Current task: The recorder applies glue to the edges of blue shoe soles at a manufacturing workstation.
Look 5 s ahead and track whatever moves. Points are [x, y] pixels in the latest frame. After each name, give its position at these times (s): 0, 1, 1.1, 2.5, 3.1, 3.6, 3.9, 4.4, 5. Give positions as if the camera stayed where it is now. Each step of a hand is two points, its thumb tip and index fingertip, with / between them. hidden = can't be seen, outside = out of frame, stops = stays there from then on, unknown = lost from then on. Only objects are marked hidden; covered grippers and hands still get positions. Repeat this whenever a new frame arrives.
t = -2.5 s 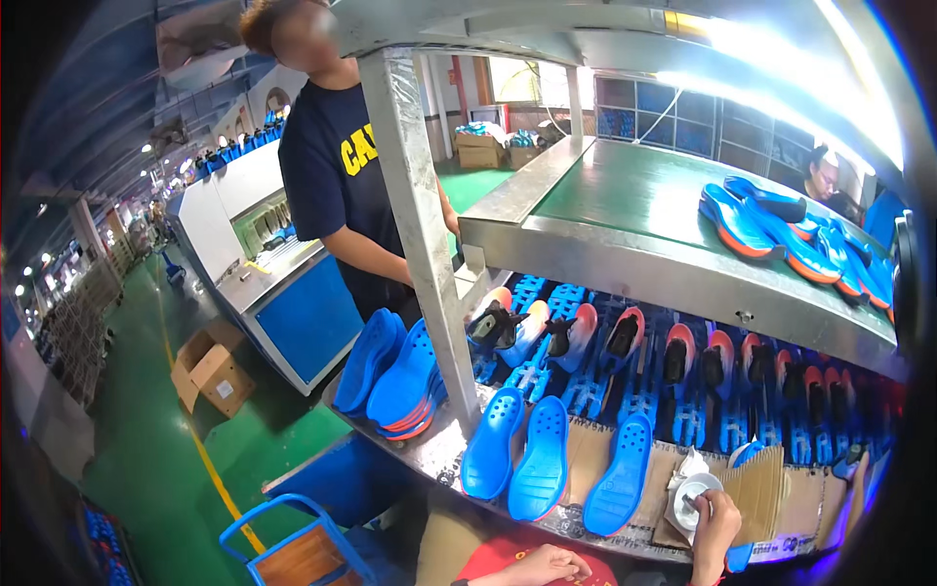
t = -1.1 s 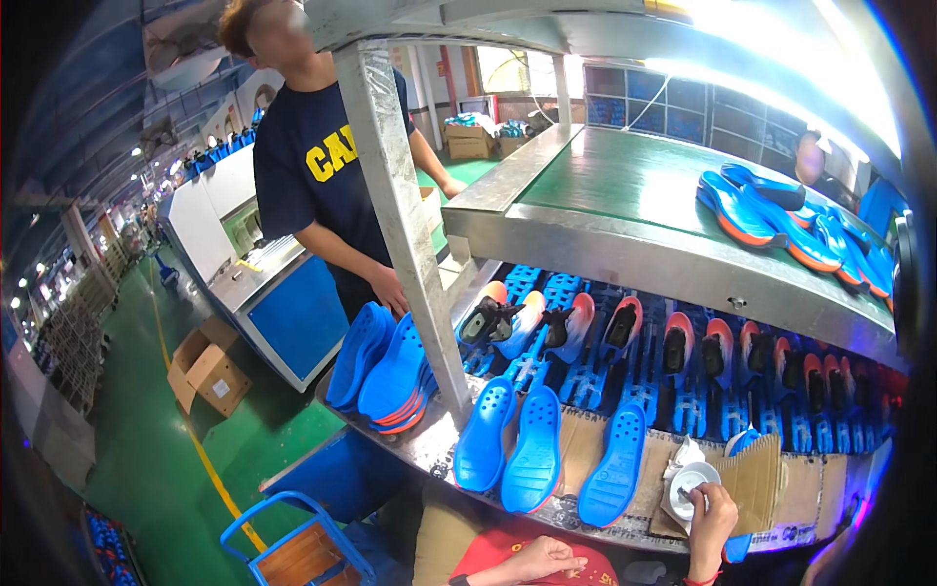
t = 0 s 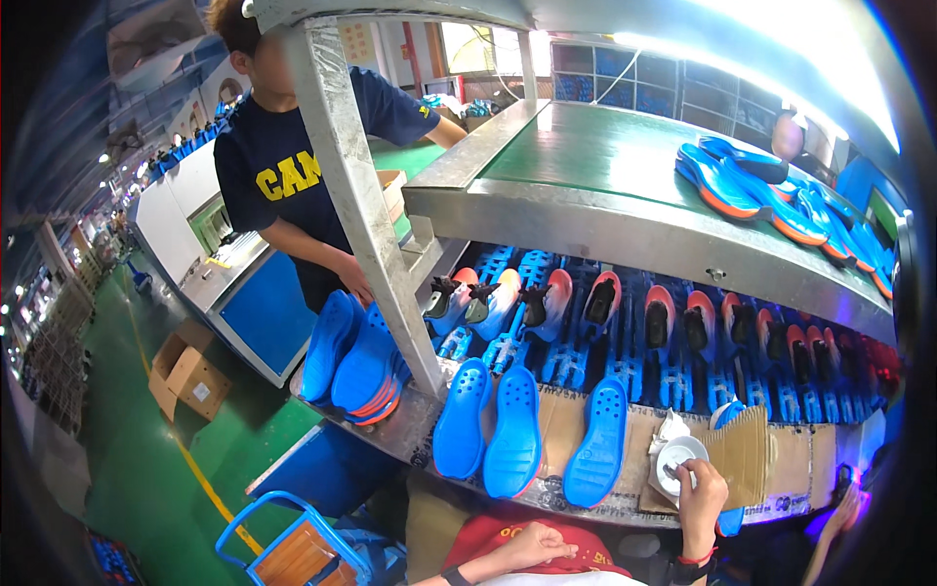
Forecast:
small glue brush: [674, 472] [672, 472] [671, 470] [682, 474] [680, 472] [673, 469] [674, 475] [686, 469] [650, 478]
blue shoe sole: [514, 432] [514, 432] [514, 432] [514, 432] [513, 434] [511, 427] [517, 420] [574, 403] [604, 384]
left hand: [580, 548]/[549, 559] [576, 552]/[550, 563] [576, 551]/[548, 561] [470, 475]/[444, 494] [474, 478]/[456, 479] [471, 465]/[473, 449] [516, 483]/[510, 451] [578, 475]/[567, 430] [610, 474]/[598, 434]
right hand: [684, 471]/[688, 471] [683, 470]/[686, 469] [682, 470]/[685, 469] [693, 474]/[697, 469] [692, 472]/[696, 468] [675, 474]/[680, 471] [679, 473]/[683, 472] [696, 472]/[700, 466] [659, 486]/[667, 477]

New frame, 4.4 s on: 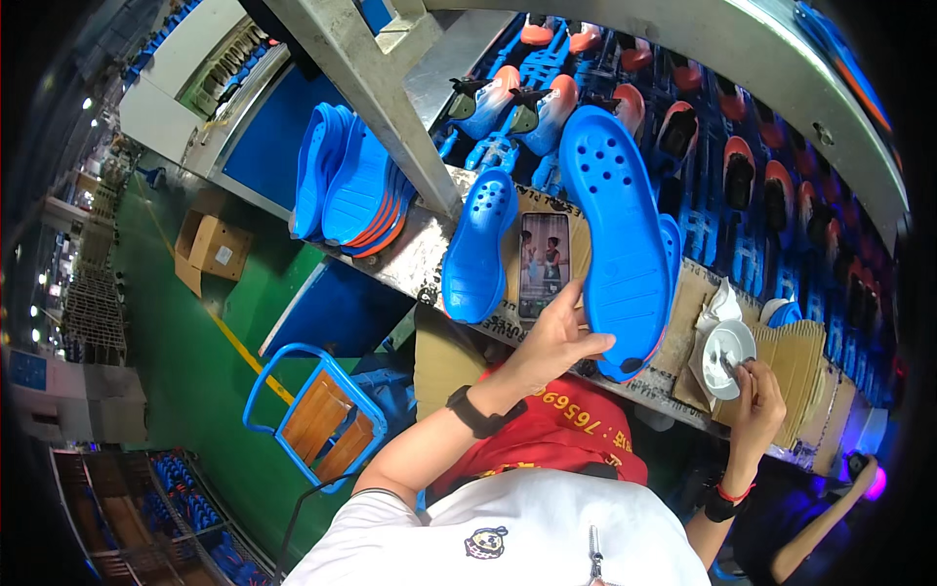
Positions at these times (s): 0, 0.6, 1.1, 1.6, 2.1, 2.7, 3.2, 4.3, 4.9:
small glue brush: [731, 366] [698, 371] [676, 374] [750, 384] [772, 399] [762, 397] [767, 394] [780, 406] [816, 427]
blue shoe sole: [621, 242] [659, 225] [680, 229] [718, 228] [827, 98] [778, 4] stops
left hand: [615, 342]/[609, 276] [653, 349]/[647, 291] [650, 353]/[646, 298] [691, 352]/[690, 286] [866, 156]/[847, 137] [838, 77]/[799, 18] unknown
right hand: [740, 374]/[745, 369] [704, 385]/[716, 378] [684, 382]/[697, 373] [754, 396]/[766, 393] [773, 410]/[781, 409] [762, 408]/[771, 408] [766, 404]/[773, 404] [776, 417]/[785, 417] [811, 439]/[818, 442]

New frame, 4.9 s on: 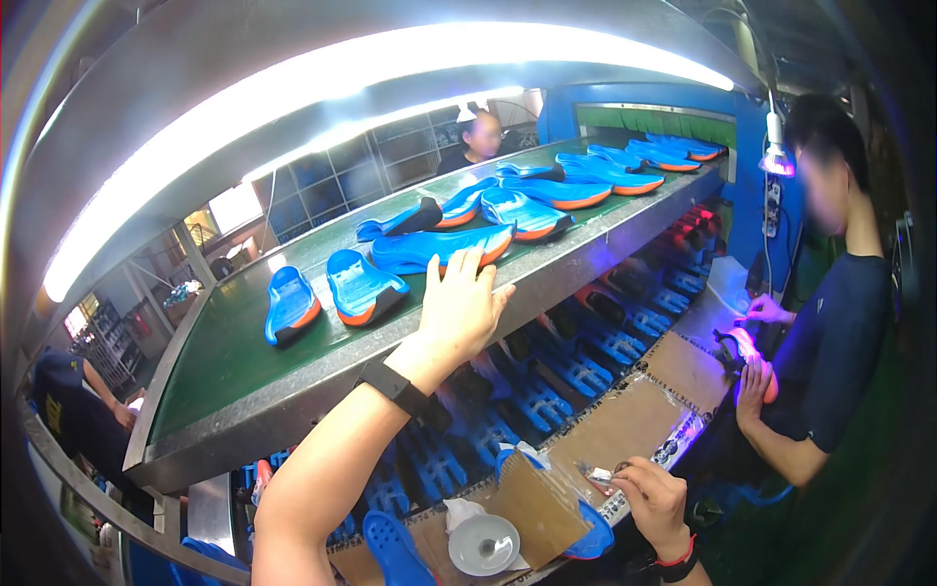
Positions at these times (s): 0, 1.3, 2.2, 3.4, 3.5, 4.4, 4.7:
small glue brush: [606, 476] [605, 475] [515, 527] [497, 534] [495, 535] [480, 554] [478, 557]
blue shoe sole: [395, 551] [395, 551] [413, 560] [236, 509] stops
left hand: [507, 293]/[490, 268] [487, 307]/[469, 268] outside outside outside outside outside
right hand: [616, 482]/[623, 475] [619, 478]/[622, 473] [533, 528]/[531, 523] [515, 531]/[512, 526] [511, 532]/[508, 527] [498, 547]/[494, 543] [493, 552]/[487, 546]

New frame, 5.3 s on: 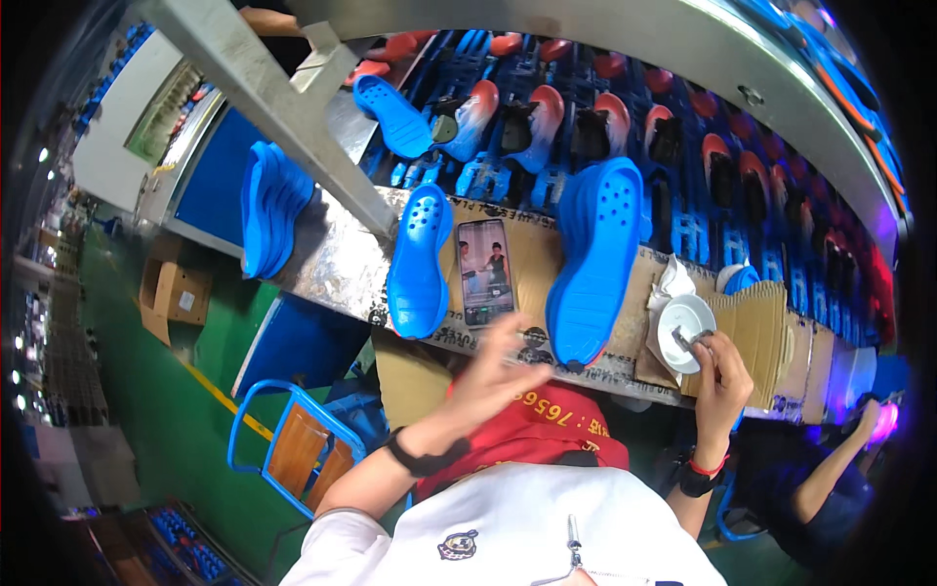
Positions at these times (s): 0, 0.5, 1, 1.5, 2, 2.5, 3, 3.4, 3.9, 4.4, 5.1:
small glue brush: [684, 341] [676, 330] [674, 332] [678, 350] [669, 354] [723, 347] [729, 354] [709, 340] [704, 346] [697, 345] [684, 346]
blue shoe sole: [419, 262] [396, 248] [555, 241] [655, 220] [658, 227] [682, 190] outside outside outside outside hidden
stack of blue soles: [272, 208] [272, 208] [272, 208] [272, 208] [272, 208] [272, 208] [272, 208] [272, 208] [288, 193] [340, 297] [430, 247]
left hand: [533, 359]/[520, 310] [367, 294]/[374, 286] [572, 331]/[557, 275] [631, 332]/[617, 275] [631, 336]/[617, 279] [677, 293]/[652, 225] [812, 79]/[799, 75] [340, 247]/[328, 247] [272, 236]/[278, 245] [339, 359]/[347, 341] [409, 313]/[386, 305]
right hand: [702, 349]/[709, 343] [682, 335]/[686, 334] [678, 342]/[682, 338] [686, 361]/[695, 355] [678, 360]/[687, 353] [730, 358]/[740, 355] [734, 369]/[742, 364] [727, 346]/[729, 344] [722, 348]/[724, 344] [717, 353]/[721, 349] [702, 353]/[707, 348]

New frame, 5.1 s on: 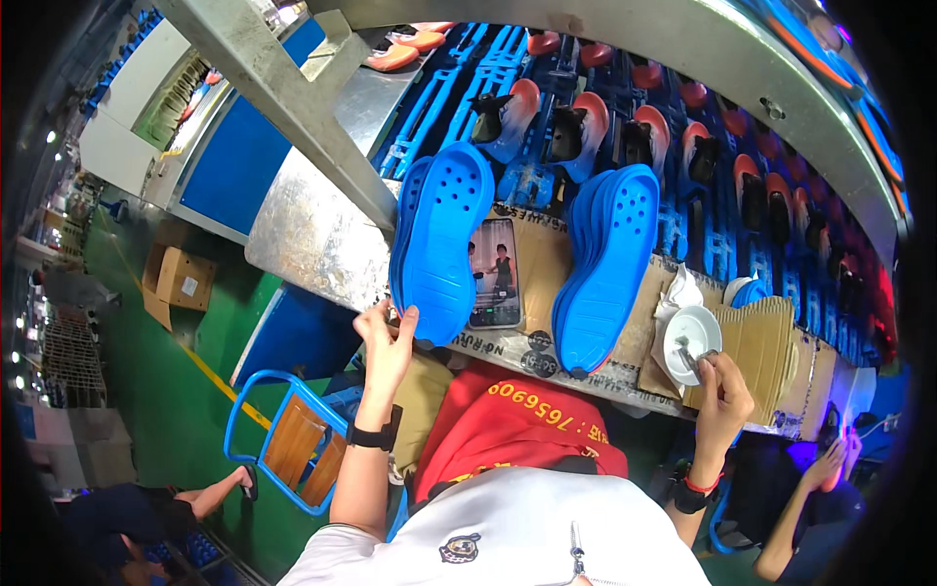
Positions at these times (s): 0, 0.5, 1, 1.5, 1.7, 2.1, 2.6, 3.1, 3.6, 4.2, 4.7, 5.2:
stack of blue soles: [438, 245] [440, 245] [440, 245] [440, 245] [440, 245] [436, 241] [435, 241] [436, 243] [439, 243] [421, 237] [419, 242] [418, 244]
left hand: [413, 310]/[390, 301] [512, 328]/[511, 308] [468, 266]/[447, 247] [405, 249]/[395, 245] [404, 248]/[394, 244] [401, 246]/[389, 245] [414, 232]/[396, 221] [435, 223]/[397, 202] [435, 228]/[397, 199] [398, 214]/[372, 209] [407, 243]/[370, 223] [565, 322]/[542, 288]

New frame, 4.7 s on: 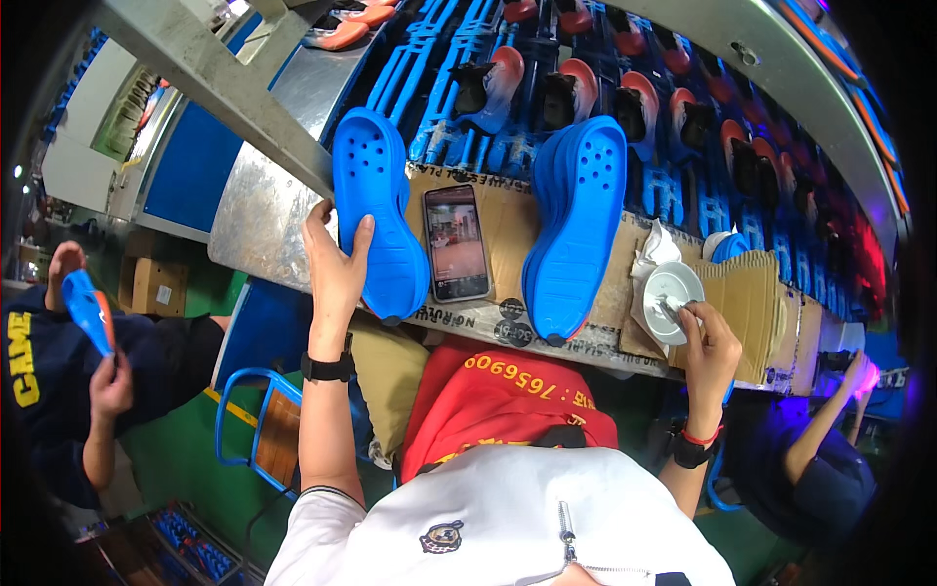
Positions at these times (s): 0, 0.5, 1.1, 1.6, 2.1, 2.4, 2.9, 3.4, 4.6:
small glue brush: [669, 309] [670, 308] [670, 309] [671, 304] [665, 305] [674, 312] [644, 313] [637, 319] [726, 327]
blue shoe sole: hidden [580, 230] [583, 227] [554, 202] [579, 196] [592, 183] [600, 169] [619, 181] hidden
left hand: [367, 217]/[328, 201] [538, 285]/[512, 251] [565, 309]/[553, 261] [567, 310]/[551, 237] [589, 308]/[579, 249] [604, 295]/[590, 237] [603, 296]/[583, 236] [605, 302]/[590, 253] unknown
right hand: [688, 314]/[693, 311] [684, 310]/[689, 306] [683, 309]/[688, 306] [677, 307]/[681, 308] [672, 309]/[676, 308] [686, 318]/[691, 315] [654, 329]/[665, 321] [646, 332]/[657, 322] [731, 340]/[740, 339]

